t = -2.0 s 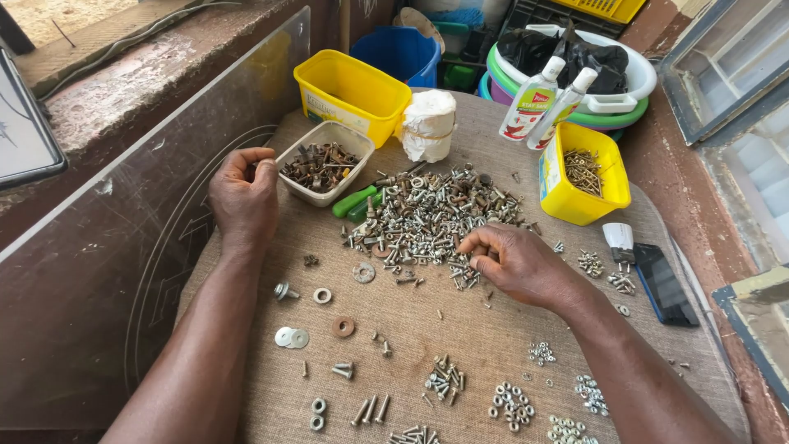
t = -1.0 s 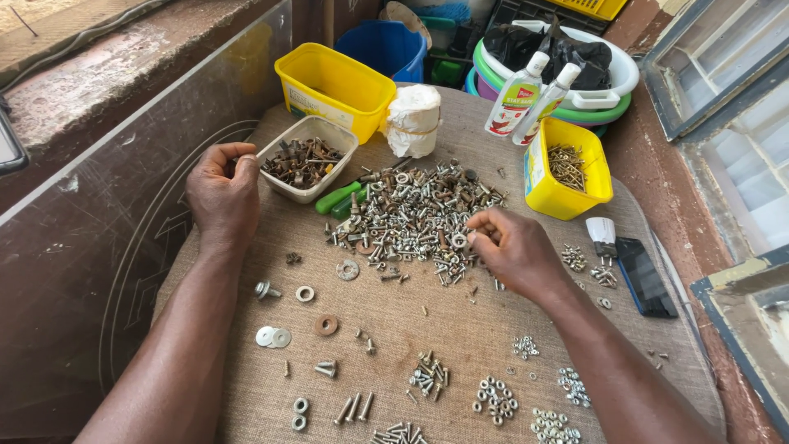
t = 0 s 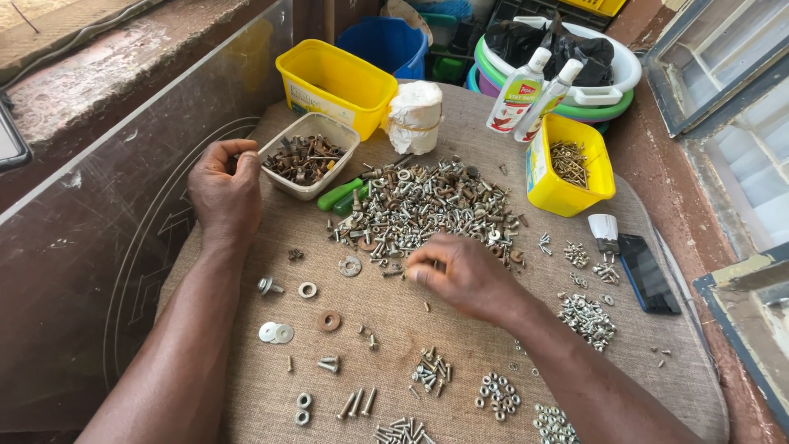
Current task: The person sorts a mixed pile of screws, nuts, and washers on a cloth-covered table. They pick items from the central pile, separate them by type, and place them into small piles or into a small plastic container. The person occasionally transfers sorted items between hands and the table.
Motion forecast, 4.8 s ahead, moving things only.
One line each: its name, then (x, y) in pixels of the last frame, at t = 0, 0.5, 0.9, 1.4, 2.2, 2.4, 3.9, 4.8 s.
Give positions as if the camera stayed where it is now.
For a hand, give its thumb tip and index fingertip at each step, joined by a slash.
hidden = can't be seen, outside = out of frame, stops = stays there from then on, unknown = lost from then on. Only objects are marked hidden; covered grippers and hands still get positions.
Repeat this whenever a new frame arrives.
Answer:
bunch of small silver screws: (409, 268) (445, 270) (457, 253) (443, 259) (479, 259) (536, 255) (486, 280) (525, 268)
left hand: (252, 159)/(255, 145) (248, 160)/(253, 145) (247, 159)/(252, 146) (246, 161)/(252, 146) (244, 162)/(248, 147) (236, 163)/(242, 152) (364, 184)/(362, 171) (358, 189)/(353, 184)
right hand: (417, 269)/(410, 268) (453, 278)/(438, 268) (464, 249)/(453, 249) (452, 258)/(440, 257) (485, 265)/(474, 254) (530, 260)/(524, 254) (495, 286)/(479, 279) (533, 273)/(519, 266)

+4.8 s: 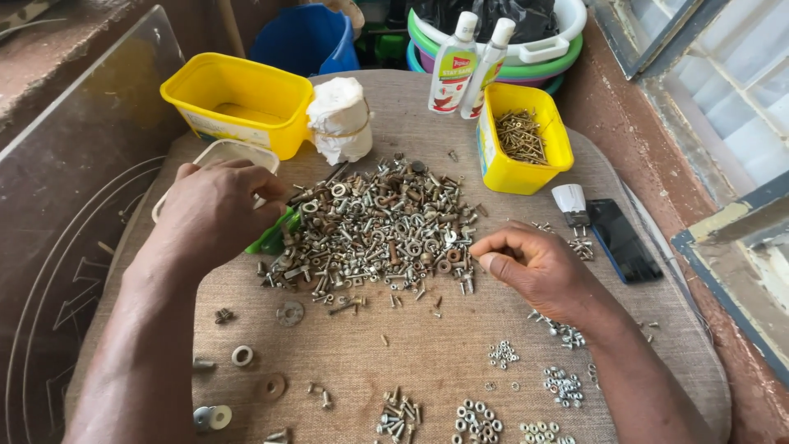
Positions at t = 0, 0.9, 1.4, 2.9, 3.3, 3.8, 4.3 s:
bunch of small silver screws: (478, 257) (460, 273) (470, 265) (548, 291) hidden hidden hidden
left hand: (282, 210)/(276, 205) (280, 202)/(274, 203) (275, 206)/(272, 201) (263, 206)/(259, 207) (271, 201)/(268, 204) stops
right hand: (487, 261)/(472, 256) (471, 272)/(455, 269) (474, 275)/(455, 247) (555, 295)/(547, 299) (499, 260)/(493, 254) (449, 284)/(433, 266) (442, 293)/(427, 284)

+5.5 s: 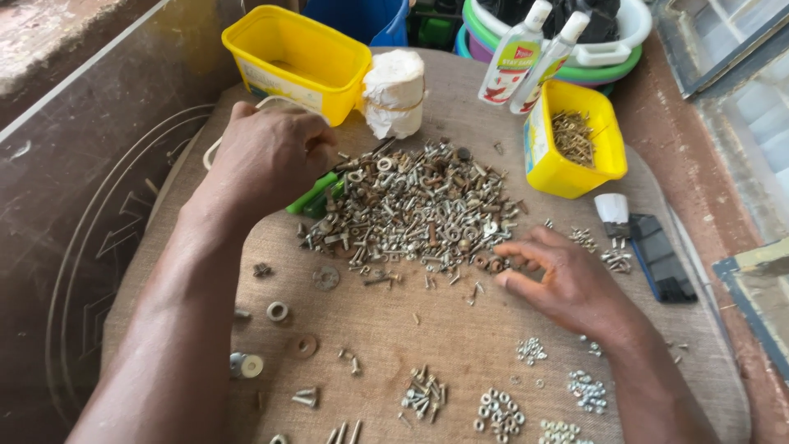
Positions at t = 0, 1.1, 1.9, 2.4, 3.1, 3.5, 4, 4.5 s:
small rusty nut: (497, 264) (508, 261) (500, 254) (493, 251) (490, 251) (369, 376) (296, 439) (294, 443)
left hand: (329, 151)/(329, 154) (221, 45)/(234, 34) (233, 51)/(253, 53) (217, 53)/(237, 47) (245, 49)/(243, 80) (259, 56)/(261, 77) (260, 54)/(250, 78) (263, 55)/(252, 90)
right hand: (503, 283)/(497, 257) (520, 274)/(506, 262) (510, 262)/(500, 249) (498, 264)/(484, 242) (500, 255)/(494, 242) (391, 375)/(370, 364) (333, 424)/(294, 382) (329, 432)/(293, 370)

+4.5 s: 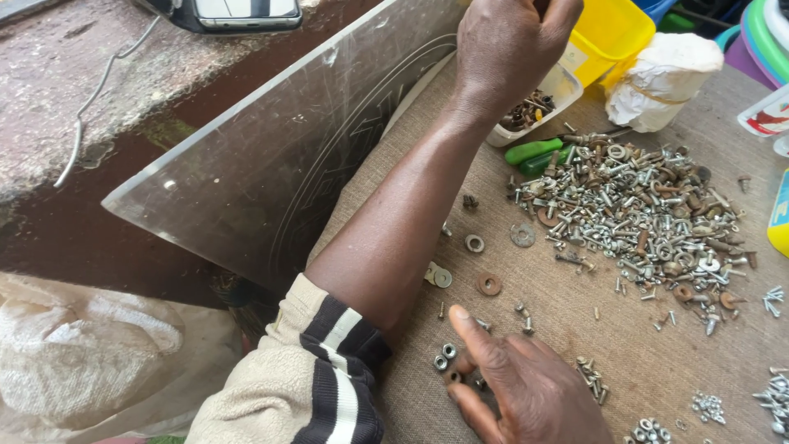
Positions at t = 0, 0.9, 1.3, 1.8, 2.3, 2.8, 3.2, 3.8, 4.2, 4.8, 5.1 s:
large rusty nut: (684, 292) (666, 299) (647, 301) (494, 379) (455, 386) hidden hidden hidden hidden hidden hidden
left hand: outside/(531, 28) outside outside outside/(532, 18) outside/(531, 23) outside outside (549, 3)/outside (575, 45)/(598, 36) (577, 42)/(594, 40) (573, 43)/(592, 38)
right hand: (454, 380)/(459, 311) (644, 300)/(657, 282) (644, 315)/(640, 289) (485, 392)/(481, 359) (440, 388)/(442, 370) (416, 399)/(423, 383) (427, 364)/(440, 385) (675, 300)/(664, 280) (641, 285)/(623, 265) (629, 286)/(620, 271) (638, 294)/(631, 291)

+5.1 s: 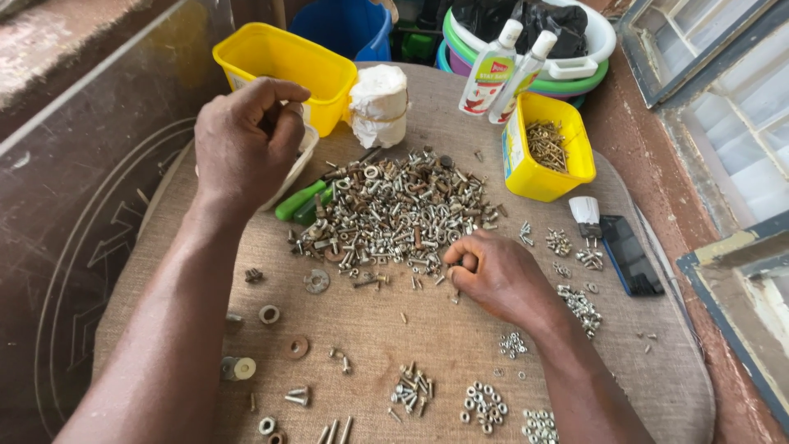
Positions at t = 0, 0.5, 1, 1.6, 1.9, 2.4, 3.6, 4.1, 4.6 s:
small dark nut: (451, 266) (464, 266) (477, 353) (470, 390) stops
short silver screw: hidden hidden hidden hidden (465, 286) (442, 280) (399, 424) hidden hidden
left hand: (289, 107)/(303, 98) (285, 103)/(302, 98) (289, 104)/(304, 97) (286, 104)/(302, 96) (283, 102)/(297, 97) (283, 104)/(299, 94) (294, 105)/(281, 125) (283, 111)/(295, 106) (284, 112)/(296, 107)
right hand: (456, 272)/(451, 272) (464, 268)/(470, 271) (490, 361)/(489, 363) (471, 350)/(472, 359) (477, 284)/(469, 284) (446, 284)/(445, 286) (401, 430)/(405, 432) (470, 272)/(465, 267) (417, 302)/(415, 298)

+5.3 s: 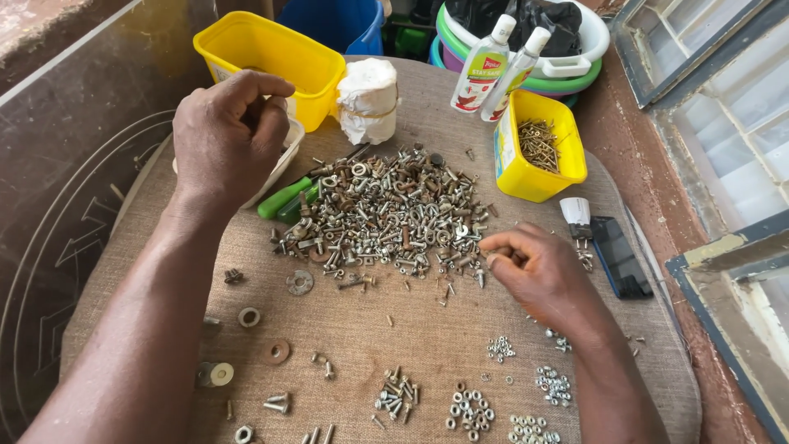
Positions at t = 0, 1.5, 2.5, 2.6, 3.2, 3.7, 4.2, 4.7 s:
short silver bolt: (485, 253) (454, 262) (423, 347) (397, 404) hidden hidden hidden hidden
left hand: (272, 101)/(286, 94) (274, 102)/(286, 97) (289, 98)/(298, 90) (292, 97)/(304, 87) (283, 98)/(297, 93) (283, 95)/(296, 94) (281, 97)/(295, 93) (287, 94)/(298, 87)
right hand: (492, 259)/(482, 253) (462, 269)/(449, 256) (434, 350)/(425, 354) (407, 404)/(399, 415) (458, 263)/(452, 258) (443, 250)/(440, 249) (430, 263)/(426, 262) (437, 276)/(431, 265)

